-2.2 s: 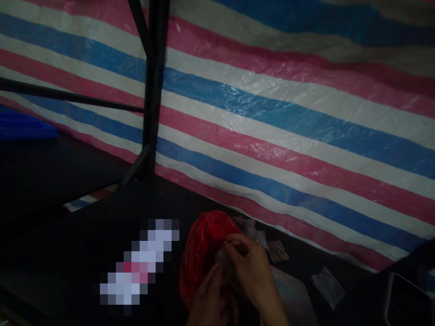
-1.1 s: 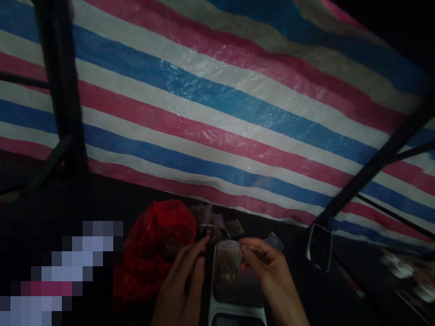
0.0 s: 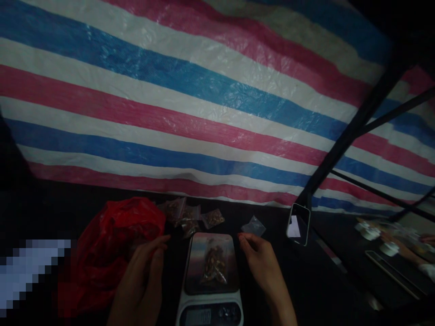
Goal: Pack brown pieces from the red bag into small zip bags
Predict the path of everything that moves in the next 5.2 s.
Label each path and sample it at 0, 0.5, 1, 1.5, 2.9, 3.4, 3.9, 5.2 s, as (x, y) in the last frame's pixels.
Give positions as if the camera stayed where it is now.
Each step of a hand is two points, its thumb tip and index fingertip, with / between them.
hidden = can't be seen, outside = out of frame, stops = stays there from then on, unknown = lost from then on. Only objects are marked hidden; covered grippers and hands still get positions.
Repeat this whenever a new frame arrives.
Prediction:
small clear zip bag: (214, 264) (214, 264) (212, 261) (184, 255) (150, 257) (151, 262) (167, 256) (211, 222)
small clear zip bag: (254, 226) (254, 226) (254, 226) (254, 226) (254, 226) (254, 226) (254, 226) (183, 265)
left hand: (160, 249)/(166, 240) (157, 249)/(163, 240) (177, 252)/(184, 245) (171, 261)/(175, 248) (137, 245)/(149, 243) (143, 248)/(156, 246) (164, 248)/(168, 249) (171, 272)/(170, 242)
right hand: (236, 232)/(232, 236) (231, 232)/(230, 230) (217, 233)/(222, 223) (184, 230)/(187, 222) (139, 244)/(150, 227) (151, 247)/(161, 224) (177, 245)/(174, 232) (175, 271)/(158, 251)

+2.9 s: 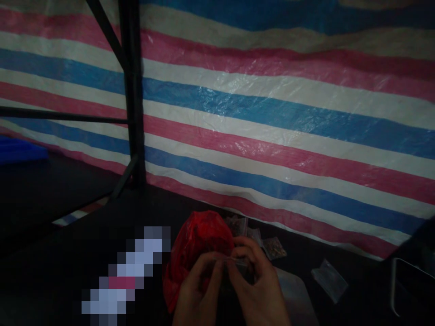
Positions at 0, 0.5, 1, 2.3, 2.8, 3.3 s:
small clear zip bag: (230, 274) (232, 281) (244, 279) (277, 252) stops
small clear zip bag: (330, 281) (330, 281) (330, 281) (247, 293) (169, 272) (169, 268)
left hand: (221, 258)/(225, 258) (228, 264)/(233, 264) (245, 270)/(243, 271) (247, 299)/(248, 265) (176, 265)/(171, 264) (181, 265)/(171, 259)
right hand: (225, 258)/(229, 243) (235, 265)/(239, 242) (256, 271)/(252, 255) (259, 302)/(241, 271) (211, 262)/(200, 257) (198, 259)/(188, 255)

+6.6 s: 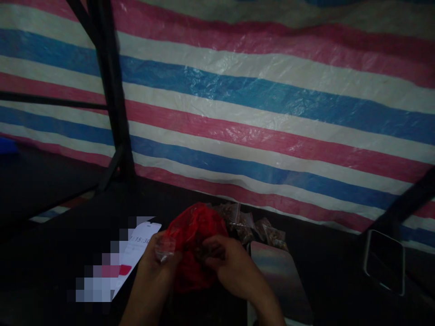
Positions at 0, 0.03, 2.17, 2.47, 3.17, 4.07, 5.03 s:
small clear zip bag: (164, 250) (167, 248) (161, 250) (172, 262) (167, 255) (145, 256) (139, 251)
red plastic bag: (192, 244) (194, 244) (199, 241) (201, 246) (200, 239) (187, 236) (185, 238)
small clear scoop cup: (206, 252) (206, 252) (221, 255) (220, 256) (202, 244) hidden (198, 241)
left hand: (182, 245)/(174, 234) (184, 244)/(176, 233) (182, 252)/(169, 241) (193, 258)/(168, 240) (180, 258)/(173, 232) (170, 250)/(157, 230) (159, 247)/(142, 225)
right hand: (208, 265)/(197, 250) (208, 264)/(197, 250) (232, 265)/(215, 252) (225, 268)/(215, 254) (202, 249)/(195, 238) (188, 249)/(182, 236) (208, 248)/(198, 232)

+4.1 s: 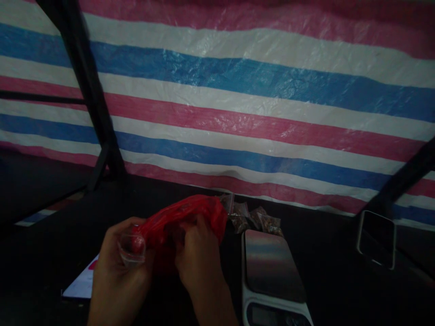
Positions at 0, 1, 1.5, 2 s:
small clear zip bag: (132, 250) (127, 247) (149, 259) (142, 253)
small clear scoop cup: hidden (191, 233) (191, 242) (197, 224)
left hand: (158, 243)/(145, 225) (149, 241)/(130, 220) (173, 249)/(156, 251) (163, 243)/(156, 243)
right hand: (181, 241)/(174, 229) (202, 239)/(192, 225) (200, 249)/(186, 234) (207, 237)/(191, 220)

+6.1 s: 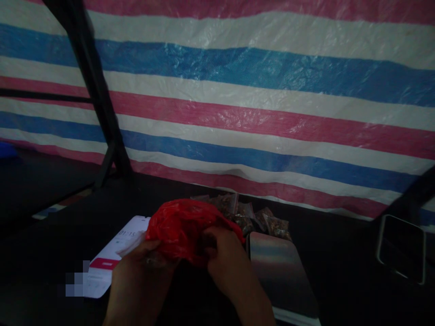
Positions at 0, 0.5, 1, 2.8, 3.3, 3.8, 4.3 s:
small clear zip bag: (145, 259) (130, 250) (179, 257) (181, 273) (153, 257) (143, 264) (165, 265)
red plastic bag: (190, 231) (189, 228) (183, 228) (198, 236) (190, 233) (201, 235) (208, 233)
small clear scoop cup: hidden (217, 228) (200, 233) hidden hidden hidden hidden
right hand: (212, 255)/(197, 238) (218, 236)/(210, 223) (206, 249)/(191, 229) (209, 236)/(207, 239) (206, 233)/(203, 236) (217, 253)/(199, 237) (212, 258)/(199, 242)

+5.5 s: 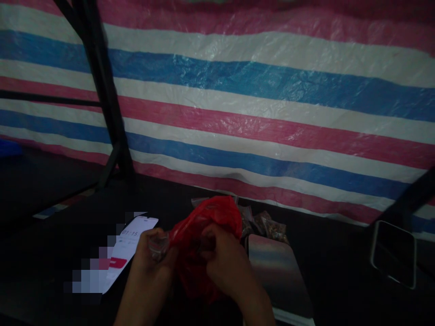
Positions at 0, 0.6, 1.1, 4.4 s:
small clear zip bag: (158, 246) (178, 249) (187, 247) (260, 251)
red plastic bag: (206, 239) (213, 233) (213, 224) (213, 224)
small clear scoop cup: (206, 244) (218, 233) (196, 239) hidden
left hand: (187, 240)/(169, 236) (193, 238)/(187, 232) (194, 239)/(189, 230) unknown
right hand: (207, 260)/(199, 242) (219, 242)/(211, 227) (199, 249)/(185, 234) unknown

